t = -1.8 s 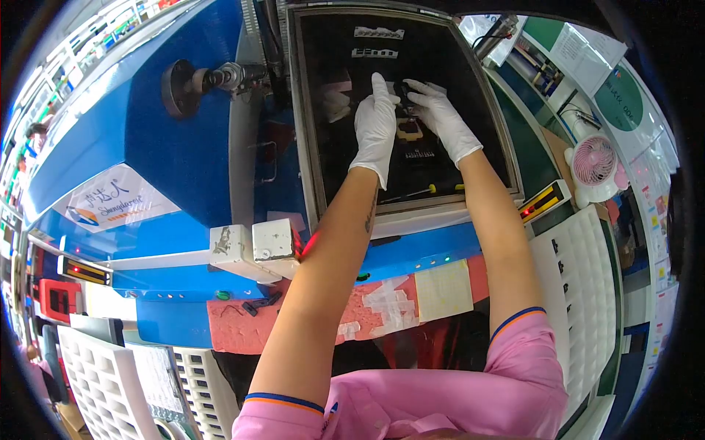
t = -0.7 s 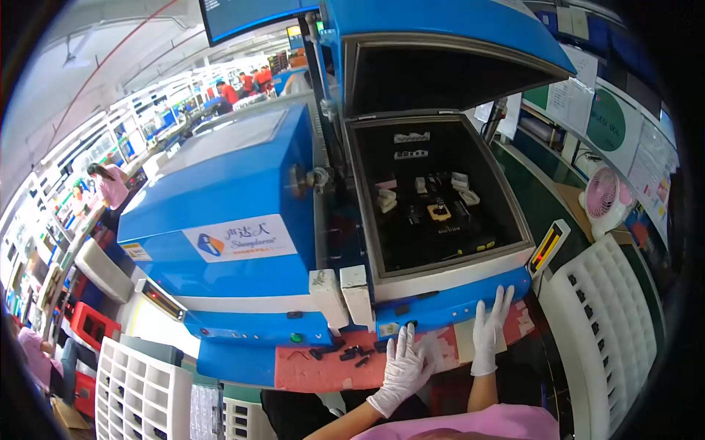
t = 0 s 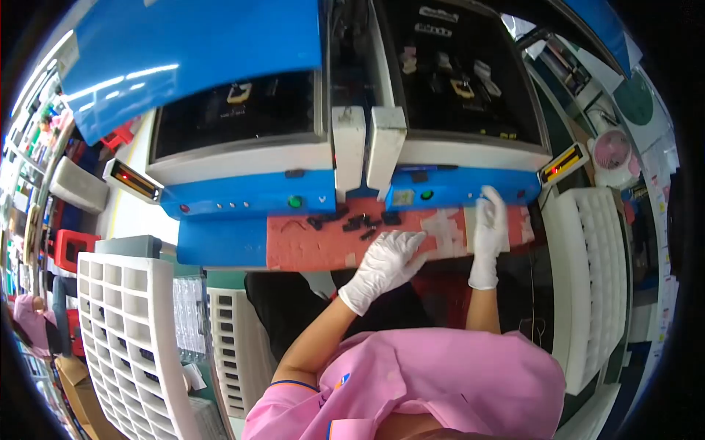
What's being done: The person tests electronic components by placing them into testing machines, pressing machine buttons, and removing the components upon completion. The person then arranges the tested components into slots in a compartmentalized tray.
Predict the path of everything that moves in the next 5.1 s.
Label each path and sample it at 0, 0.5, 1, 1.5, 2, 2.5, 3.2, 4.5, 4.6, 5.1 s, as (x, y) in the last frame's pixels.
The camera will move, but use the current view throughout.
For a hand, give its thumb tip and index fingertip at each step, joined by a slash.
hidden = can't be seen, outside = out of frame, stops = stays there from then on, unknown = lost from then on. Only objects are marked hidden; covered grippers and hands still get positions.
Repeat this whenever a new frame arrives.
small gray and black component holder: hidden (252, 64) (252, 64) (252, 64) (246, 60) (226, 66) (229, 62) (221, 64) (221, 65) (231, 73)
small black electronic component: hidden (341, 226) (267, 198) (195, 169) hidden hidden hidden (225, 75) (224, 75) hidden
left hand: (421, 254)/(420, 233) (349, 271)/(349, 264) (292, 253)/(289, 238) (177, 155)/(186, 140) (217, 68)/(223, 84) (224, 75)/(231, 77) (208, 95)/(214, 93) (217, 74)/(224, 73) (214, 74)/(222, 72) (219, 67)/(229, 85)
right hand: (478, 205)/(486, 191) (351, 229)/(347, 219) (286, 184)/(283, 177) (196, 91)/(202, 81) (231, 66)/(242, 70) (221, 64)/(227, 60) (220, 66)/(225, 57) (217, 59)/(216, 55) (217, 58)/(216, 55) (229, 60)/(231, 57)

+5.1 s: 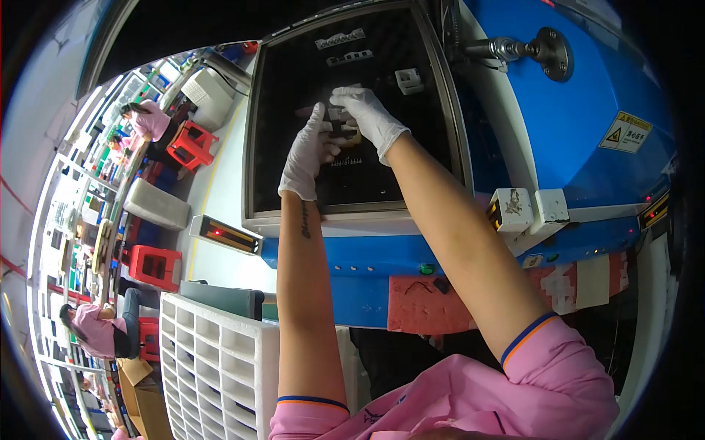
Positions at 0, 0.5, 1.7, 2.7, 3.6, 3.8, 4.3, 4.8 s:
small gray and black component holder: (336, 112) (336, 109) (327, 100) (345, 104) (344, 97) (355, 95) stops
left hand: (322, 107)/(336, 127) (324, 107)/(339, 123) (284, 98)/(332, 107) (327, 107)/(328, 122) (329, 117)/(321, 115) (300, 158)/(272, 145) (321, 274)/(290, 268) (369, 289)/(352, 275)
right hand: (331, 96)/(331, 91) (327, 99)/(323, 95) (333, 98)/(330, 86) (336, 93)/(340, 83) (340, 101)/(347, 82) (310, 169)/(304, 142) (424, 274)/(408, 263) (467, 282)/(450, 277)

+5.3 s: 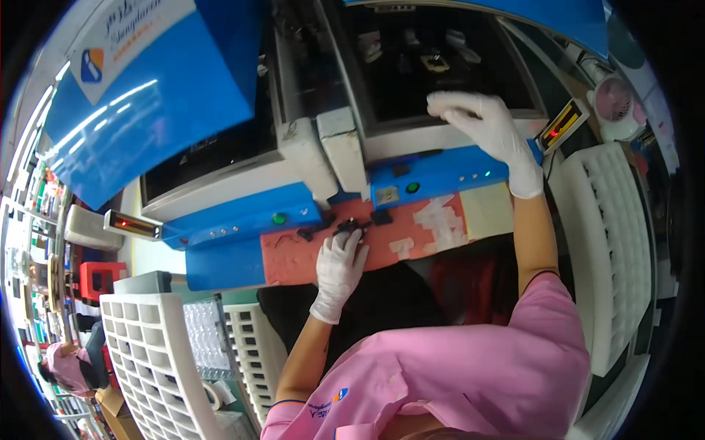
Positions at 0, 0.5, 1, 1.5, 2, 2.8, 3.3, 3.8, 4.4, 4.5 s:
small gray and black component holder: (424, 42) (427, 36) (438, 29) (435, 32) (430, 29) (425, 25) (427, 25) stops
small black electronic component: (355, 229) (419, 203) hidden hidden hidden hidden hidden (404, 51) (421, 43) (420, 42)
left hand: (362, 248)/(360, 232) (421, 210)/(423, 187) (418, 25)/(418, 32) (439, 43)/(435, 48) (437, 40)/(437, 43) (432, 39)/(434, 39) (420, 38)/(420, 39) (411, 54)/(407, 50) (430, 41)/(428, 45) (431, 42)/(430, 46)
right hand: (446, 114)/(431, 103) (433, 27)/(431, 21) (434, 30)/(437, 42) (441, 24)/(433, 31) (435, 34)/(430, 24) (431, 31)/(425, 24) (434, 27)/(427, 21) (431, 32)/(424, 28) (433, 25)/(426, 21) (434, 25)/(426, 21)

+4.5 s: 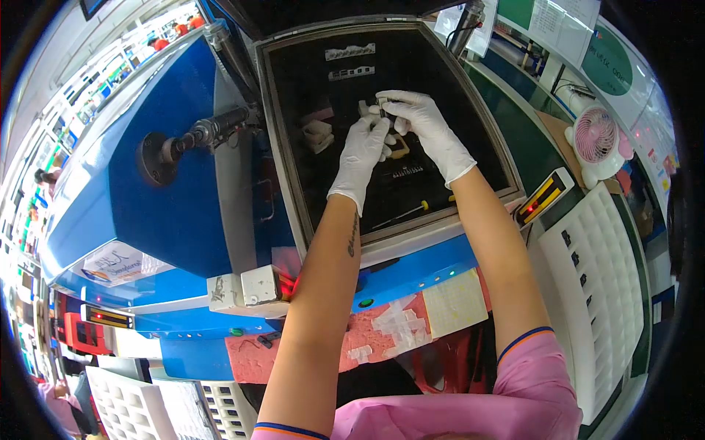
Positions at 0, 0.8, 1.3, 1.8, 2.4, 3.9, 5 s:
left hand: (385, 124)/(386, 127) (387, 122)/(385, 123) (385, 120)/(385, 121) (383, 118)/(383, 121) (387, 123)/(387, 120) (385, 106)/(392, 128) (359, 90)/(390, 110)

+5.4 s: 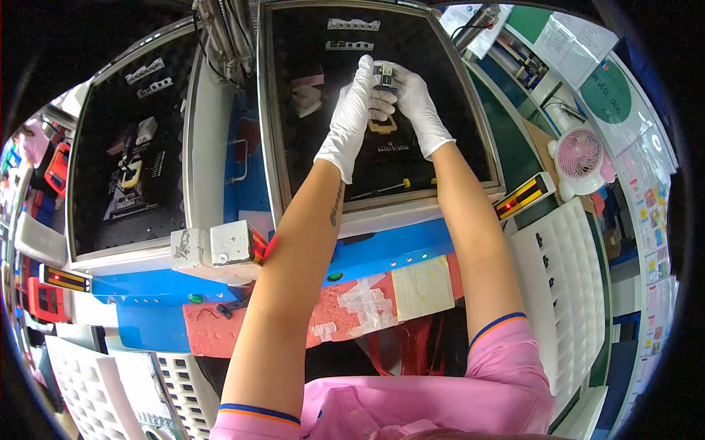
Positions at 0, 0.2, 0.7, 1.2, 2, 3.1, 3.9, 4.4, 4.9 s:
small gray and black component holder: (384, 76) (385, 76) (385, 95) (384, 98) (381, 85) (335, 125) hidden hidden hidden
small black electronic component: hidden hidden hidden hidden hidden hidden (233, 334) (111, 311) hidden
left hand: (364, 58)/(388, 84) (364, 57)/(390, 84) (360, 66)/(370, 97) (359, 68)/(370, 100) (406, 292)/(398, 265) (338, 326)/(331, 309) (238, 360)/(244, 346) (102, 307)/(104, 297) (84, 159)/(103, 164)
right hand: (384, 79)/(376, 65) (385, 77)/(374, 64) (386, 79)/(378, 70) (382, 85)/(374, 75) (386, 94)/(385, 80) (442, 260)/(458, 246) (238, 333)/(235, 323) (84, 239)/(85, 229) (122, 141)/(141, 138)

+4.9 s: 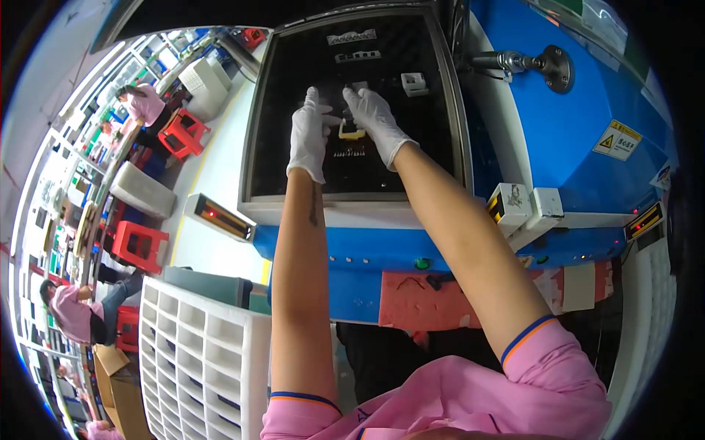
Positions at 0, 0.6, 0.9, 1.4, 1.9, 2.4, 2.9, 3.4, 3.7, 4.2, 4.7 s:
small gray and black component holder: (357, 89) (336, 93) (335, 91) (339, 87) (338, 90) (337, 89) (335, 96) (336, 97) (343, 100) (346, 102) (334, 93)
small black electronic component: hidden hidden hidden hidden (323, 118) (331, 113) (339, 108) (341, 106) hidden hidden hidden
left hand: (312, 91)/(328, 106) (340, 99)/(348, 110) (343, 110)/(350, 114) (329, 118)/(330, 111) (324, 103)/(329, 94) (332, 106)/(339, 103) (340, 110)/(344, 109) (333, 103)/(340, 102) (329, 93)/(341, 104) (338, 98)/(344, 109) (300, 80)/(340, 98)
right hand: (345, 92)/(359, 97) (335, 88)/(342, 81) (331, 90)/(336, 78) (333, 92)/(338, 81) (332, 93)/(335, 83) (334, 89)/(335, 82) (332, 91)/(332, 84) (333, 87)/(331, 81) (342, 83)/(343, 81) stops

